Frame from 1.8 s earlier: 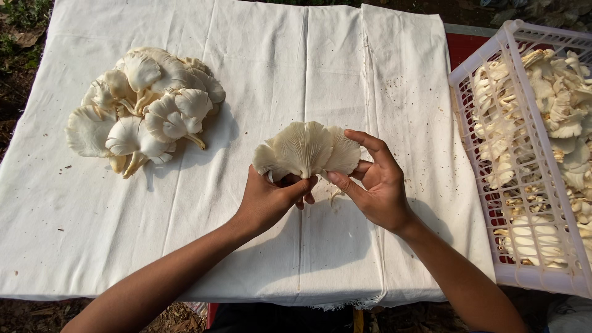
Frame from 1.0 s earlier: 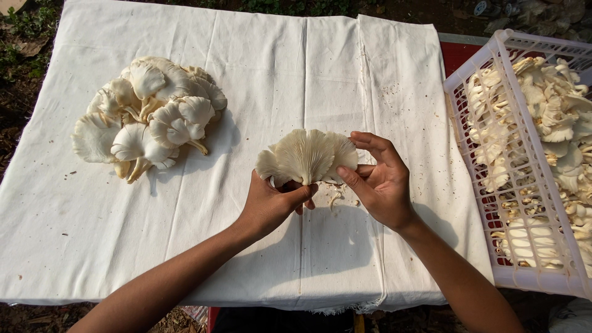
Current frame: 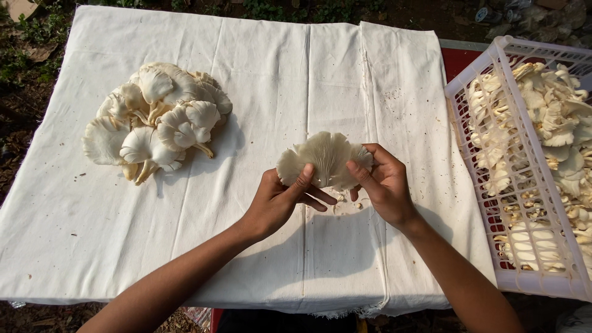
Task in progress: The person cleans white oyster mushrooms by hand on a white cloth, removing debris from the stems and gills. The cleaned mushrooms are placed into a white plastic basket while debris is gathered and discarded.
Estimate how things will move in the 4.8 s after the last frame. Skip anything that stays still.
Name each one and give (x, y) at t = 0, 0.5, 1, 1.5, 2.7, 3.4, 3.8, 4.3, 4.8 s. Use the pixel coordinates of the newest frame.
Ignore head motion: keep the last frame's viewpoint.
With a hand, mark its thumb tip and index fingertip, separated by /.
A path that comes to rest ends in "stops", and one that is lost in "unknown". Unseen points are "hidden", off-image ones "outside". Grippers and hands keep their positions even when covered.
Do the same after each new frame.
white oyster mushroom cluster: (324, 161) (331, 171) (324, 183) (225, 178) (98, 181) stops
single white oyster mushroom: hidden hidden hidden hidden hidden hidden (493, 227) (528, 234) (577, 235)
left hand: (312, 167)/(327, 174) (314, 195)/(322, 157) (293, 201)/(298, 187) (199, 179)/(192, 154) (153, 181)/(161, 177) (458, 192)/(471, 194) (511, 171)/(519, 174) (527, 228)/(523, 218) outside
right hand: (351, 164)/(348, 157) (377, 150)/(334, 148) (329, 185)/(326, 157) (228, 174)/(223, 162) (263, 197)/(292, 194) (478, 182)/(473, 193) (539, 191)/(523, 203) (562, 235)/(555, 232) outside/(570, 245)

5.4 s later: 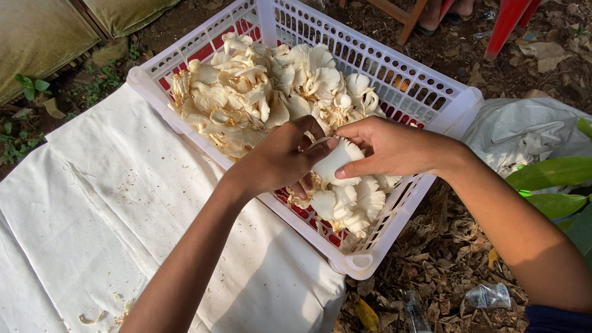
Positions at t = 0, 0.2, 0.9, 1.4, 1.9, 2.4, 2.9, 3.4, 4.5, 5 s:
single white oyster mushroom: (337, 162) (325, 159) (66, 329) outside outside outside outside outside outside outside
left hand: (334, 147)/(327, 151) (303, 136)/(301, 148) outside/(62, 311) outside outside outside outside outside outside outside
right hand: (337, 179)/(315, 156) (329, 179)/(311, 156) (109, 321)/(87, 287) outside outside outside outside outside outside outside

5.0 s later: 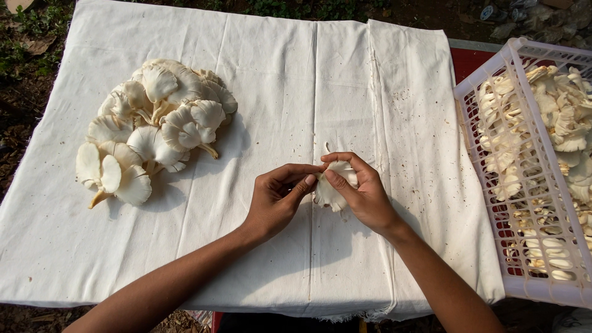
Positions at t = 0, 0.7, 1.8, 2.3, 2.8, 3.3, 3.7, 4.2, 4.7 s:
single white oyster mushroom: (336, 184) (330, 192) (318, 206) (331, 200) (338, 194) (339, 192) (336, 193) (336, 193) (335, 184)
left hand: (317, 176)/(323, 168) (315, 172)/(317, 167) (316, 180)/(308, 172) (327, 197)/(319, 174) (328, 199)/(324, 177) (326, 197)/(322, 178) (326, 201)/(322, 186) (328, 202)/(320, 187) (326, 196)/(320, 185)
right hand: (326, 174)/(323, 157) (318, 184)/(325, 165) (308, 207)/(317, 165) (336, 166)/(331, 159) (316, 191)/(322, 167) (320, 188)/(323, 160) (347, 162)/(342, 152) (343, 167)/(340, 149) (351, 158)/(336, 150)

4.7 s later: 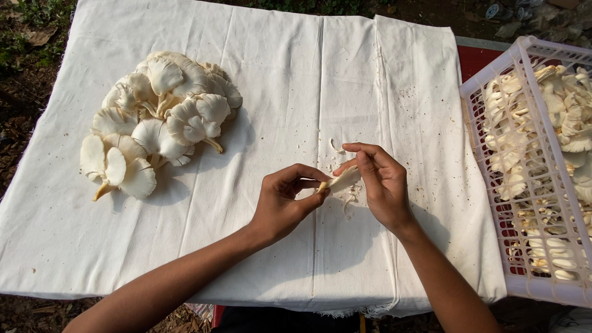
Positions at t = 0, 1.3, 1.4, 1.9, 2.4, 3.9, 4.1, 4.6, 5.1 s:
single white oyster mushroom: (342, 180) (332, 163) (331, 164) (333, 165) (335, 172) stops
left hand: (332, 192)/(327, 181) (322, 174)/(318, 157) (320, 173)/(317, 157) (323, 180)/(320, 170) (326, 187)/(323, 180) (329, 179)/(331, 184) (324, 173)/(330, 181) (321, 172)/(329, 180) (314, 173)/(329, 178)
right hand: (359, 154)/(344, 146) (329, 184)/(332, 144) (326, 192)/(331, 145) (328, 183)/(345, 134) (341, 170)/(354, 137) (342, 166)/(339, 152) (330, 181)/(335, 153) (325, 192)/(328, 155) (320, 197)/(328, 152)

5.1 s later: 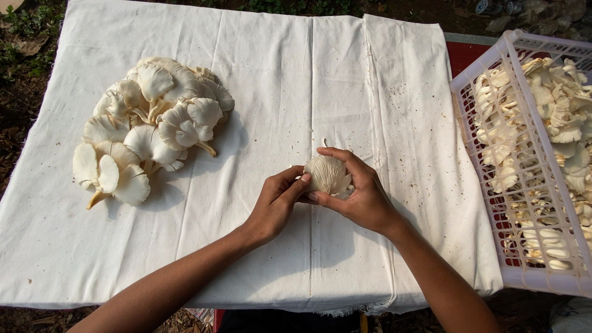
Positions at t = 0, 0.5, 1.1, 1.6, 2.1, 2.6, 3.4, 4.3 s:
single white oyster mushroom: (327, 174) (328, 172) (330, 177) (324, 185) (335, 180) (338, 181) (326, 182) (155, 186)
left hand: (306, 174)/(321, 178) (320, 184)/(327, 173) (330, 198)/(329, 182) (311, 182)/(314, 181) (313, 187)/(316, 168) (323, 195)/(320, 187) (317, 189)/(302, 165) (143, 175)/(149, 173)
right hand: (313, 197)/(319, 152) (312, 204)/(322, 149) (336, 164)/(333, 145) (357, 149)/(336, 139) (329, 170)/(330, 164) (333, 169)/(329, 154) (328, 183)/(321, 150) (179, 181)/(182, 166)

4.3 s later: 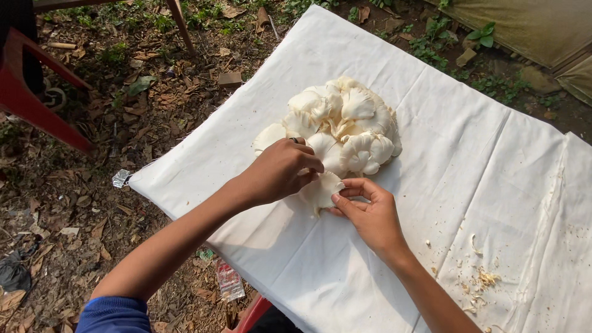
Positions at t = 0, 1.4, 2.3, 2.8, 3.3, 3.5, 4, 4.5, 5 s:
single white oyster mushroom: (321, 191) (341, 194) stops
small pile of mushroom debris: (483, 279) (483, 279) (483, 279) (504, 297) (511, 294) stops
left hand: (314, 176)/(320, 176) (512, 185)/(500, 175) (481, 208)/(475, 228) (503, 288)/(527, 263) (523, 244)/(515, 250) (495, 228)/(484, 235) (479, 246)/(478, 246) (482, 287)/(484, 269) outside
right hand: (335, 196)/(340, 183) (518, 223)/(485, 213) (480, 194)/(433, 205) (491, 312)/(491, 306) (362, 318)/(401, 258) (421, 304)/(472, 261) (424, 313)/(470, 270) outside/(455, 308) outside/(541, 291)

